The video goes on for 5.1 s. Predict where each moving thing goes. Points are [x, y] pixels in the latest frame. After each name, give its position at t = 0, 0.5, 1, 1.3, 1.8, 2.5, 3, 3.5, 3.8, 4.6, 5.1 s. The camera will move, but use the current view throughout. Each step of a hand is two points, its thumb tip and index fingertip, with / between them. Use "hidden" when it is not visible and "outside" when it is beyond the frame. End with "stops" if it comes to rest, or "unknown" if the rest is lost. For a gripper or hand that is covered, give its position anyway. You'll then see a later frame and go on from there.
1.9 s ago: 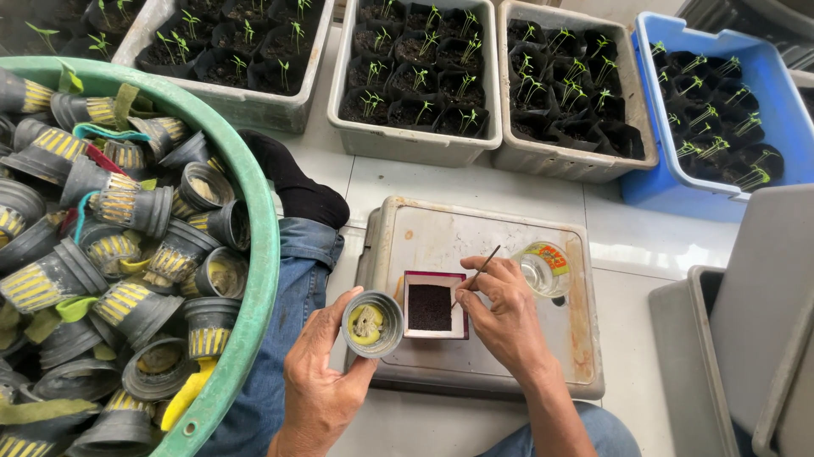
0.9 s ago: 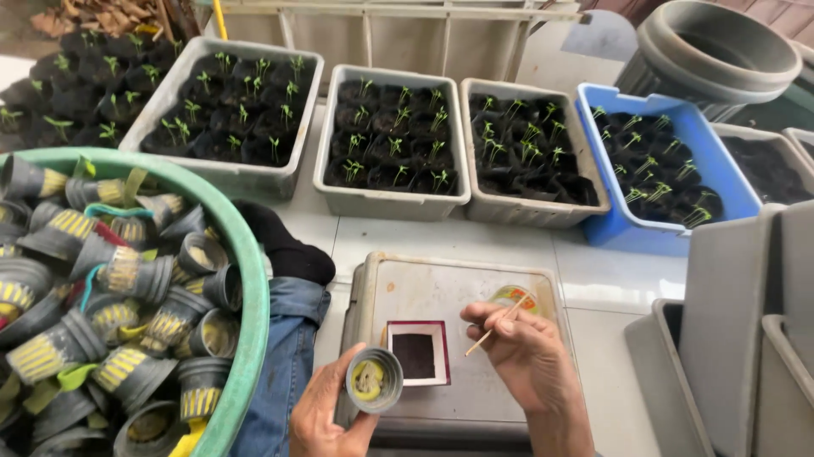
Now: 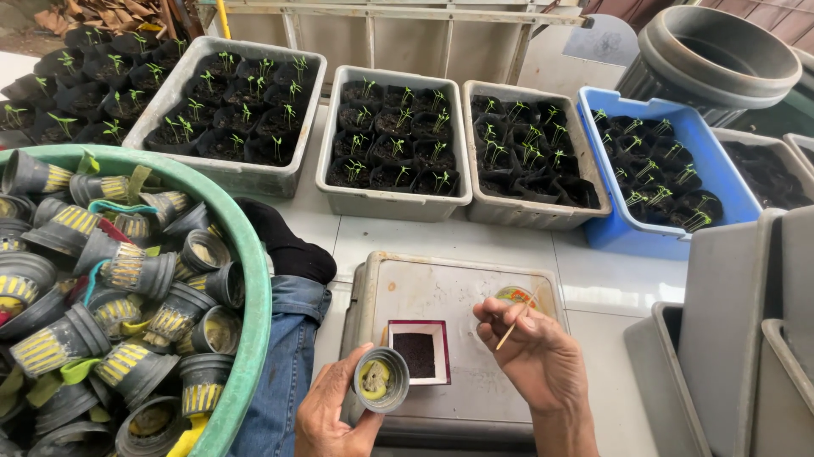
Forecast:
gray net pot with yellow insert: [380, 378] [380, 379] [374, 377] [375, 377] [375, 377] [378, 383] [391, 392] [407, 405] [408, 405] [413, 405] outside
thin wooden stick: [514, 322] [472, 322] [454, 329] [453, 331] [454, 331] [499, 329] [499, 326] [496, 367] [497, 363] [488, 362] [516, 427]
left hand: [381, 399]/[367, 348] [380, 400]/[367, 345] [378, 401]/[363, 346] [379, 401]/[364, 345] [379, 401]/[364, 346] [382, 404]/[367, 348] [397, 411]/[379, 346] [392, 430]/[398, 359] [398, 429]/[400, 358] [404, 431]/[403, 367] outside
right hand: [525, 319]/[514, 320] [453, 341]/[449, 336] [441, 345]/[438, 344] [440, 345]/[438, 343] [439, 347]/[437, 343] [472, 350]/[465, 345] [500, 336]/[488, 339] [461, 391]/[450, 378] [458, 388]/[447, 376] [447, 388]/[439, 378] outside/[456, 450]

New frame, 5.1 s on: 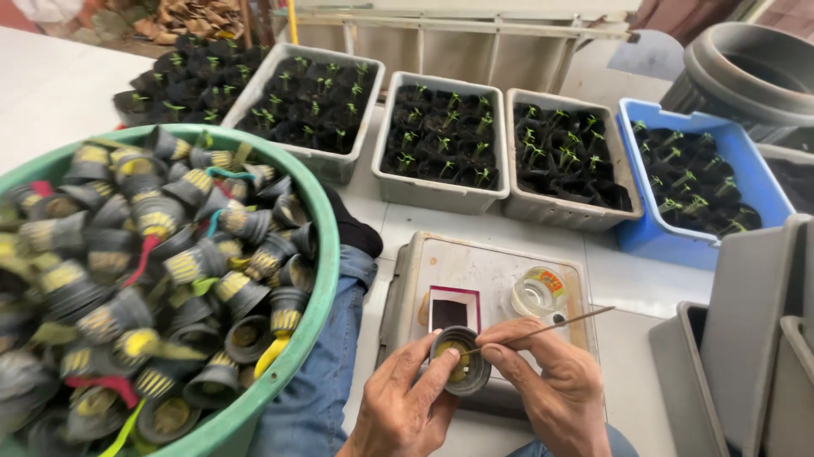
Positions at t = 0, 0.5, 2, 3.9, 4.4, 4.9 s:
gray net pot with yellow insert: [460, 361] outside outside outside stops
thin wooden stick: [537, 331] hidden hidden [507, 447] outside outside
gray net pot with beige insert: hidden hidden hidden [321, 440] outside outside
left hand: [453, 389]/[450, 351] outside outside outside/[303, 401] outside outside
right hand: [490, 352]/[487, 344] outside unknown

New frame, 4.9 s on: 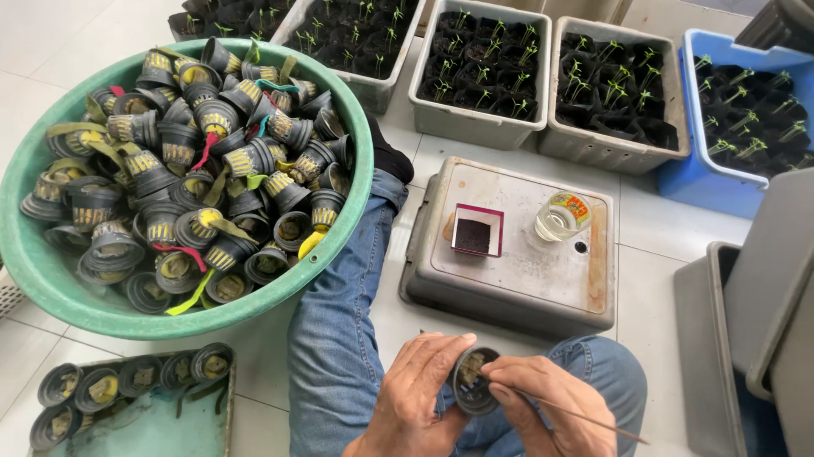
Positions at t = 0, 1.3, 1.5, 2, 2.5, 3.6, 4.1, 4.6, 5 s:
thin wooden stick: [563, 410] [571, 398] [589, 304] [615, 171] [600, 182] [590, 186] [613, 176] [590, 170] [554, 188]
gray net pot with beige insert: [477, 380] [474, 363] [413, 317] [387, 259] [397, 259] [404, 257] [404, 257] [409, 250] [453, 208]
left hand: [467, 404]/[466, 340] [463, 379]/[455, 326] [410, 334]/[401, 291] [391, 278]/[376, 249] [405, 272]/[388, 240] [412, 269]/[395, 238] [413, 270]/[399, 237] [416, 263]/[400, 230] [452, 230]/[434, 177]
right hand: [495, 389]/[501, 372] [505, 373]/[509, 359] [578, 285]/[581, 273] [597, 180]/[592, 181] [584, 190]/[581, 189] [574, 193]/[573, 186] [587, 181]/[590, 170] [585, 174]/[590, 162] [546, 195]/[540, 192]

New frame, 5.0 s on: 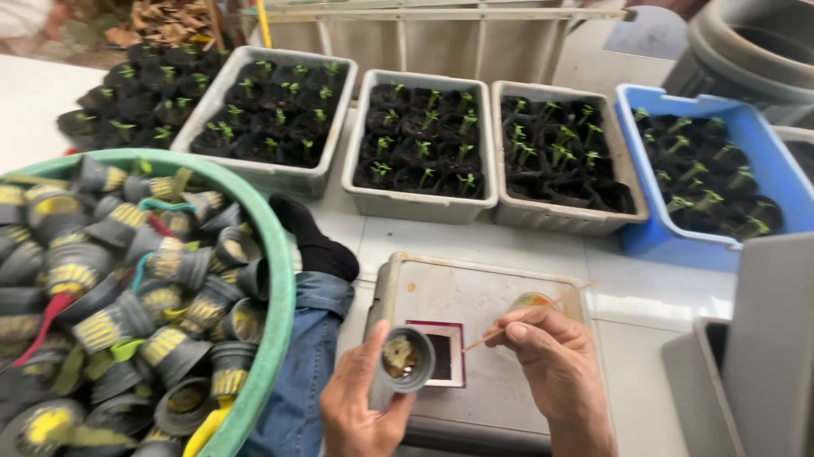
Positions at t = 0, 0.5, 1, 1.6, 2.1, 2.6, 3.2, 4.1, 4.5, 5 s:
thin wooden stick: [528, 317] [476, 337] [482, 332] [486, 385] [490, 316] [473, 324] [471, 325] [478, 322] [494, 317] [488, 319]
gray net pot with beige insert: [404, 358] [391, 383] [393, 389] [397, 393] [369, 375] [376, 374] [380, 374] [381, 374] [384, 377] [385, 381]
left hand: [407, 383]/[376, 324] [398, 403]/[365, 346] [401, 410]/[367, 352] [404, 408]/[373, 358] [378, 390]/[339, 346] [388, 387]/[349, 341] [391, 389]/[352, 341] [391, 390]/[353, 342] [392, 396]/[357, 344] [394, 398]/[357, 347]
right hand: [520, 327]/[511, 322] [479, 340]/[475, 345] [480, 341]/[477, 347] [438, 395]/[436, 373] [468, 335]/[468, 330] [459, 337]/[459, 334] [457, 339]/[456, 334] [464, 337]/[463, 336] [484, 327]/[480, 329] [470, 331]/[467, 331]

